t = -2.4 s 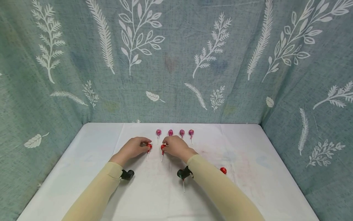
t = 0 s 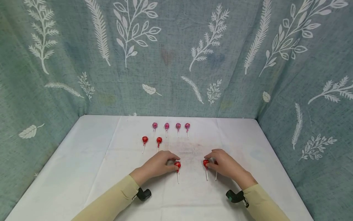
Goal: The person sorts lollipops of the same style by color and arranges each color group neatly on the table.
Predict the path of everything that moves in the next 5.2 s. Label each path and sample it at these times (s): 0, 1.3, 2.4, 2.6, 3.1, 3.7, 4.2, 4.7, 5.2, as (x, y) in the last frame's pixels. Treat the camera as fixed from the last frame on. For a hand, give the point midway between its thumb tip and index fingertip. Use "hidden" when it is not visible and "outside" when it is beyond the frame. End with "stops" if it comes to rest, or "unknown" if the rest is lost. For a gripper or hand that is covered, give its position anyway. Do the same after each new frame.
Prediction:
red lollipop: (178, 166) (175, 152) (172, 142) stops
red lollipop: (206, 165) (206, 165) (206, 165) (206, 164) (205, 165) (205, 160) (203, 152) (195, 146) (188, 143)
left hand: (173, 164) (170, 150) (166, 140) stops
right hand: (199, 162) (198, 164) (198, 163) (198, 163) (198, 163) (197, 160) (196, 152) (188, 145) (181, 143)

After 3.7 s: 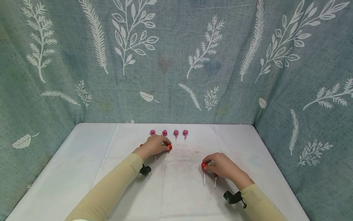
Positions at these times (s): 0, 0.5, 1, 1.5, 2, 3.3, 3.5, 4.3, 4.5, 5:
red lollipop: (204, 167) (202, 159) (194, 152) (187, 150) (184, 149) stops
right hand: (196, 167) (194, 158) (186, 151) (179, 149) (176, 148) (186, 148) (191, 150) (206, 164) (207, 168) (207, 170)

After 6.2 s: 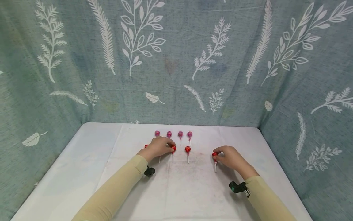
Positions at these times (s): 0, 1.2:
red lollipop: (215, 157) (201, 150)
right hand: (206, 155) (193, 149)

